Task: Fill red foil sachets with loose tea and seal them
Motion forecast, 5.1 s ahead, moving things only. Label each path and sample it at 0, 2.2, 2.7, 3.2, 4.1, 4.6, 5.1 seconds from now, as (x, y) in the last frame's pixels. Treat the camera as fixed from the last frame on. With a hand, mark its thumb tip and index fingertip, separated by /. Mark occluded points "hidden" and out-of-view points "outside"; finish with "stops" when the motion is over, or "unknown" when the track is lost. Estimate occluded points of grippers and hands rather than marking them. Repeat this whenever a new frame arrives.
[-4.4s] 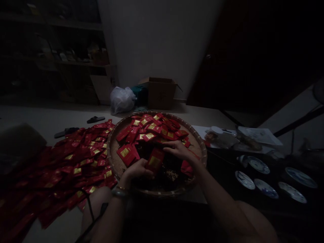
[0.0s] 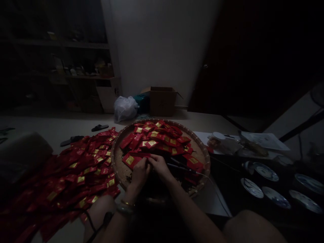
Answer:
red foil sachet with gold label: (145, 159) hidden (140, 168) (143, 167) (145, 165) stops
handful of loose dark tea: hidden hidden (153, 182) (157, 165) (150, 156) (148, 152) hidden
right hand: (145, 157)/(143, 159) (151, 193)/(155, 164) (152, 197)/(146, 169) (156, 174)/(152, 163) (157, 157)/(150, 158) (152, 157)/(146, 152) (153, 160)/(149, 161)

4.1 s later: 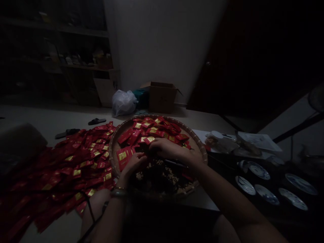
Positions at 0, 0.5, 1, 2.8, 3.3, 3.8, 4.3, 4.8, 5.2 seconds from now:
red foil sachet with gold label: (143, 161) (144, 159) (145, 161) (146, 155) (144, 159) (146, 153) stops
right hand: (156, 153)/(149, 153) (151, 152)/(145, 147) (152, 156)/(148, 156) (148, 147)/(144, 145) (147, 158)/(139, 151) (150, 149)/(148, 149) (152, 146)/(152, 147) (152, 147)/(149, 145) (150, 150)/(149, 151)

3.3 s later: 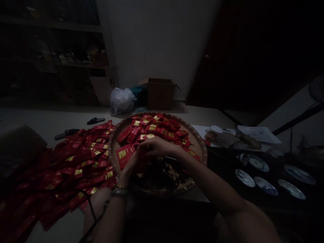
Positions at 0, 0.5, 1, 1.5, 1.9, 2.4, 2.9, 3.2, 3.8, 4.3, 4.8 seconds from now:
red foil sachet with gold label: (144, 157) (146, 151) (148, 152) (148, 152) (147, 153) (147, 153) (147, 151) (147, 153) (151, 153) (146, 157) (146, 162)
right hand: (146, 156)/(138, 149) (149, 147)/(148, 146) (152, 143)/(151, 144) (151, 145)/(148, 143) (149, 148)/(148, 148) (155, 145)/(153, 145) (150, 142)/(149, 144) (149, 147)/(152, 150) (152, 143)/(156, 147) (155, 145)/(155, 144) (147, 151)/(149, 150)

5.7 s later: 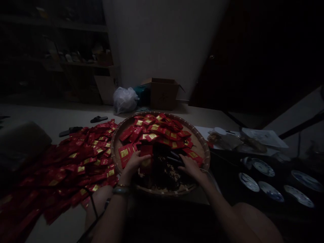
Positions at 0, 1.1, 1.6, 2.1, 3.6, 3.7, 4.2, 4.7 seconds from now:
red foil sachet with gold label: (146, 157) (149, 162) (148, 161) (152, 166) (151, 163) (151, 163) (155, 160) (155, 165)
black handheld heat sealer: (179, 159) (187, 162) stops
left hand: (152, 156)/(149, 154) (151, 154)/(153, 154) (148, 150)/(151, 153) (148, 160)/(155, 157) (149, 157)/(152, 158) (149, 156)/(152, 159) (148, 155)/(151, 155) (148, 153)/(150, 150)
right hand: (180, 167)/(179, 156) (154, 154)/(151, 149) (153, 155)/(149, 151) (156, 160)/(153, 160) (157, 158)/(153, 156) (158, 160)/(153, 159) (163, 153)/(157, 154) (155, 155)/(156, 154)

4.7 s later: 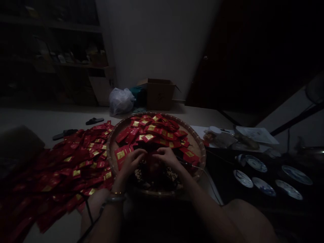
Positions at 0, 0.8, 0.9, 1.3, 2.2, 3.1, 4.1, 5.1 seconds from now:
red foil sachet with gold label: (151, 166) (150, 169) (150, 169) (149, 165) (147, 161) (146, 161) (147, 162) (149, 166)
left hand: (145, 154)/(147, 151) (156, 163)/(155, 161) (156, 162)/(155, 162) (154, 159)/(155, 156) (148, 150)/(151, 157) (147, 154)/(147, 161) (146, 152)/(146, 160) (155, 159)/(154, 154)
right hand: (151, 156)/(153, 155) (151, 154)/(152, 155) (151, 154)/(151, 155) (150, 153)/(150, 152) (148, 157)/(151, 159) (160, 163)/(156, 162) (161, 148)/(159, 148) (150, 153)/(151, 154)

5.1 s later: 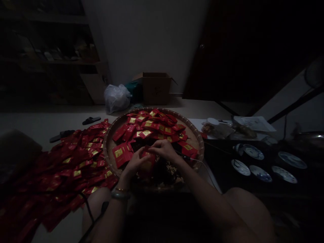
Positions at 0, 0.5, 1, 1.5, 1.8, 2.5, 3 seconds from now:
black handheld heat sealer: (181, 157) (173, 154) (160, 150) (160, 145) (161, 144) (159, 147) (174, 154)
left hand: (153, 156)/(151, 151) (154, 157)/(150, 152) (155, 162)/(154, 156) (143, 147)/(153, 152) (145, 147)/(154, 155) (148, 148)/(153, 151) (148, 151)/(147, 151)
right hand: (148, 150)/(148, 151) (174, 158)/(173, 151) (157, 155)/(153, 148) (157, 151)/(154, 145) (156, 150)/(154, 143) (155, 152)/(152, 148) (172, 157)/(171, 150)

